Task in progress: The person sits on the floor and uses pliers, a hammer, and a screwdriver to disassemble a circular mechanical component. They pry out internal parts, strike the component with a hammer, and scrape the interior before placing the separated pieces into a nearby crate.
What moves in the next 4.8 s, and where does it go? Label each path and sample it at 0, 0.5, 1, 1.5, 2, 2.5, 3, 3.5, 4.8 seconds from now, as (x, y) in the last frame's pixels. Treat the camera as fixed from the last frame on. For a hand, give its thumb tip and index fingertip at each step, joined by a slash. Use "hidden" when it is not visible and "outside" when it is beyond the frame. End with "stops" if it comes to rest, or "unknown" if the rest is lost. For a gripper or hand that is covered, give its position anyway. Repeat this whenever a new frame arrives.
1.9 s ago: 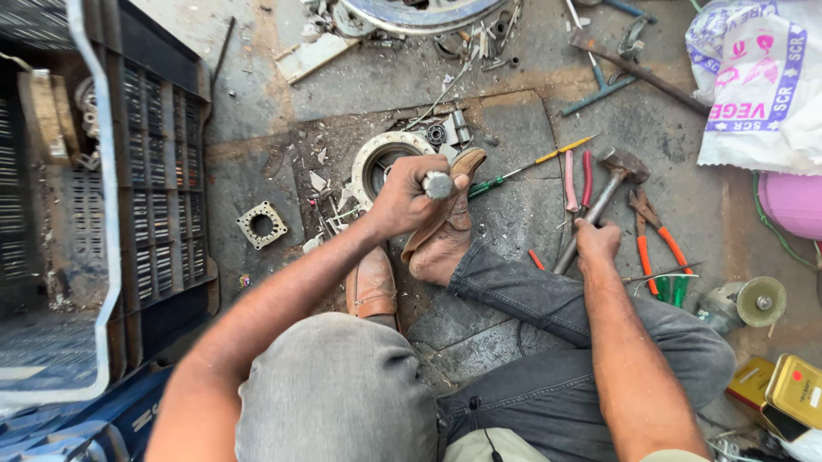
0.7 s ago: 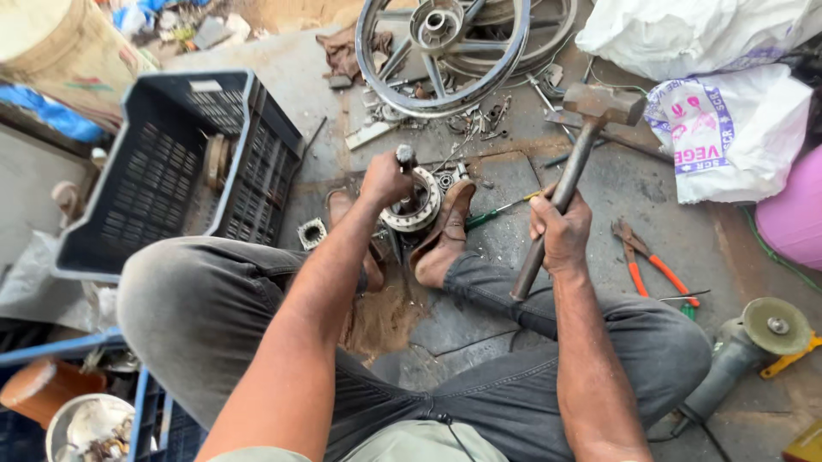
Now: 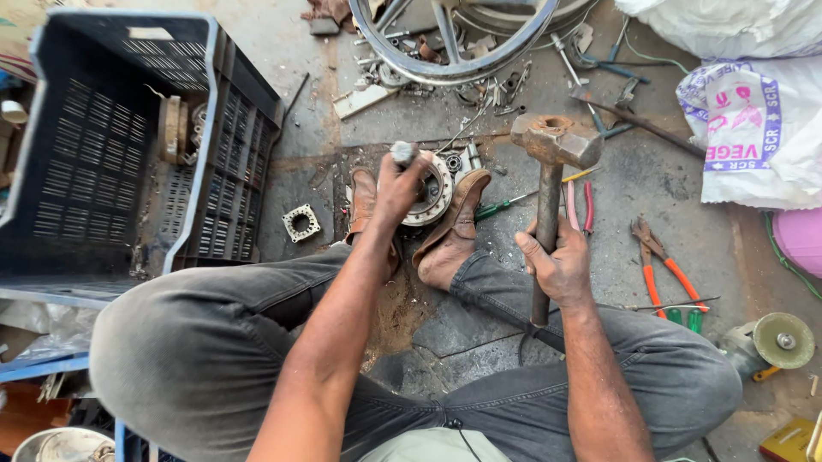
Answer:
sledge hammer with metal handle: (550, 199) (541, 198) (489, 219) (609, 237) (584, 246) (594, 239) (542, 240) (749, 307) (648, 245)
steel chisel: (406, 167) (430, 181) (443, 183) (472, 184) (459, 184) (456, 174) (458, 179) (460, 179) (549, 246)
left hand: (427, 156)/(422, 155) (456, 168)/(445, 180) (481, 179)/(471, 171) (498, 186)/(492, 180) (489, 183)/(484, 176) (486, 176)/(480, 167) (486, 183)/(480, 168) (487, 182)/(482, 175) (578, 274)/(583, 271)
right hand: (520, 234)/(531, 237) (534, 241)/(533, 237) (537, 251)/(550, 253) (645, 268)/(613, 273) (624, 271)/(599, 281) (656, 269)/(619, 275) (572, 251)/(567, 273) (777, 310)/(713, 287) (627, 244)/(636, 239)

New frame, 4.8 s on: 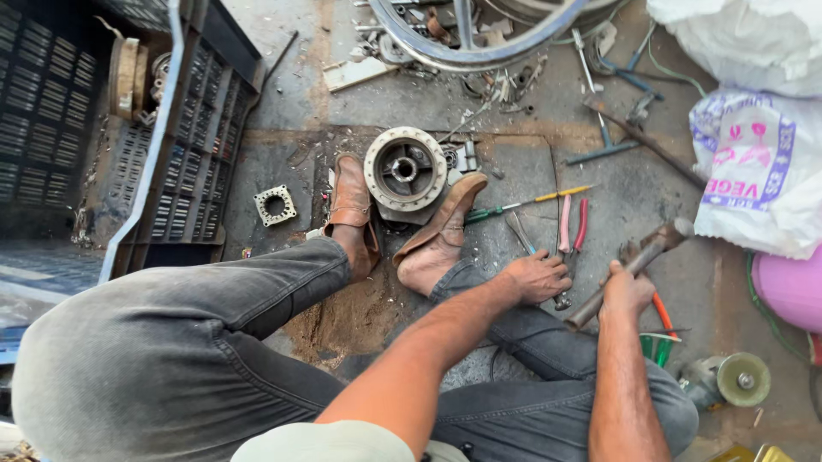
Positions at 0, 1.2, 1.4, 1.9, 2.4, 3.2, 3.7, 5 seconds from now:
sledge hammer with metal handle: (633, 269) (596, 253) stops
pale round wheel hub: (405, 169) (405, 169) (405, 169) (406, 171) (398, 154) (335, 196) (360, 204) (400, 187)
left hand: (559, 289)/(564, 285) outside (274, 133)/(285, 114) (400, 228)/(405, 203) (386, 187)/(390, 172) (305, 212)/(320, 194) (312, 202)/(335, 197) (387, 211)/(363, 202)
right hand: (610, 261)/(620, 257) (560, 222)/(589, 219) (549, 229)/(572, 224) (569, 256)/(580, 254) (578, 262)/(586, 261) (577, 262)/(584, 260) (575, 260)/(585, 258) (582, 261)/(589, 260)

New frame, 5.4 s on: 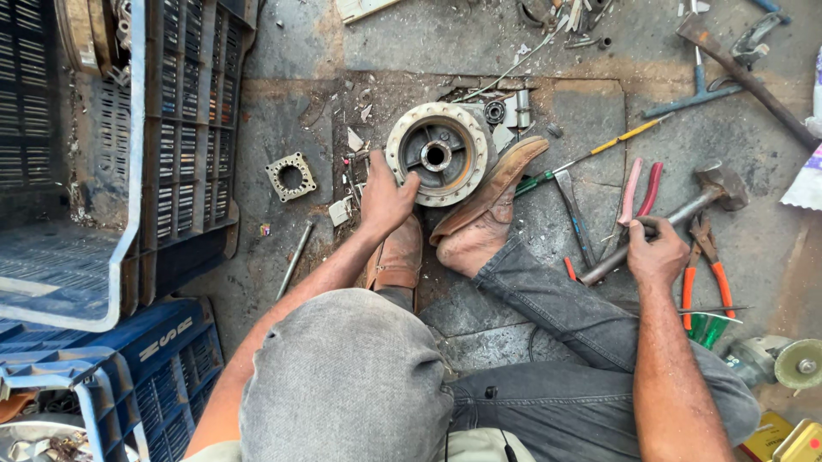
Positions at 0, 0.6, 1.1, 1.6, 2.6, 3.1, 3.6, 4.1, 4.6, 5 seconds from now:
pale round wheel hub: (437, 155) (440, 154) (439, 163) (443, 179) (441, 163) (441, 163) (443, 161) (450, 151) stops
left hand: (413, 174)/(385, 159) (413, 169)/(387, 152) (410, 170)/(394, 149) (415, 189)/(400, 167) (420, 180)/(398, 155) (416, 183)/(402, 163) (416, 178)/(407, 159) (418, 170)/(411, 162) (397, 193)/(385, 192) (322, 163)/(303, 154)
right hand: (635, 222)/(643, 220) (635, 223)/(643, 222) (635, 222)/(642, 221) (636, 223)/(643, 221) (638, 223)/(645, 221) (636, 221)/(643, 220) (629, 219)/(638, 217) (622, 216)/(631, 212) (608, 207)/(629, 199) (602, 200)/(618, 191)

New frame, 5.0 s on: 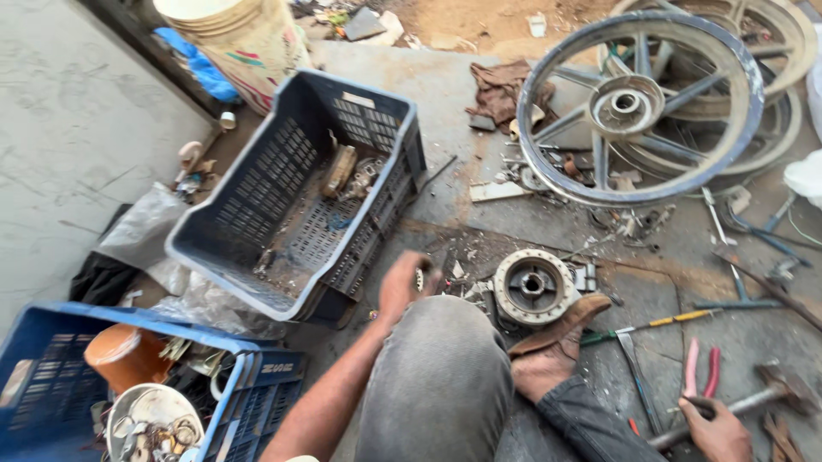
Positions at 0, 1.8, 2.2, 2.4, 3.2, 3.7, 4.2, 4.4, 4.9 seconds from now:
brown metal drum with broken centre: (339, 172) (352, 169) (476, 234) (556, 305) (570, 363) (560, 355) stops
left hand: (437, 274)/(427, 265) (336, 200)/(347, 190) (439, 280)/(456, 263) (494, 326)/(523, 320) (538, 369)/(538, 328) (527, 353)/(519, 331) (524, 349)/(520, 331) (524, 350)/(520, 333) (517, 364)/(514, 345)
right hand: (669, 386)/(686, 385) (668, 378)/(681, 381) (645, 383)/(658, 380) (603, 387)/(582, 367) (570, 390)/(565, 373) (570, 387)/(569, 374) (568, 395)/(576, 372) (567, 397)/(576, 375) (576, 392)/(569, 374)

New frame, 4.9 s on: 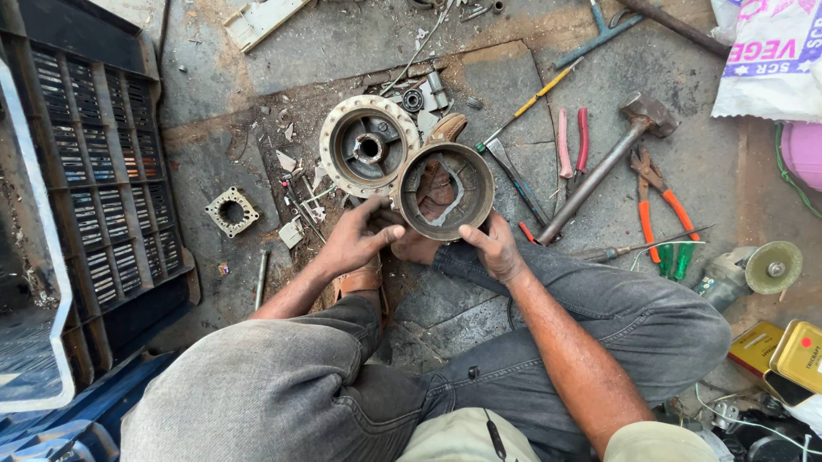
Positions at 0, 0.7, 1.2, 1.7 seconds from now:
brown metal drum with broken centre: (444, 191) (484, 139) (389, 41) (391, 27)
left hand: (402, 231)/(394, 205) (401, 263)/(395, 258) (408, 256)/(403, 254) (416, 229)/(410, 221)
right hand: (465, 230)/(457, 203) (493, 175)/(479, 169) (403, 43)/(404, 56) (535, 116)/(536, 103)

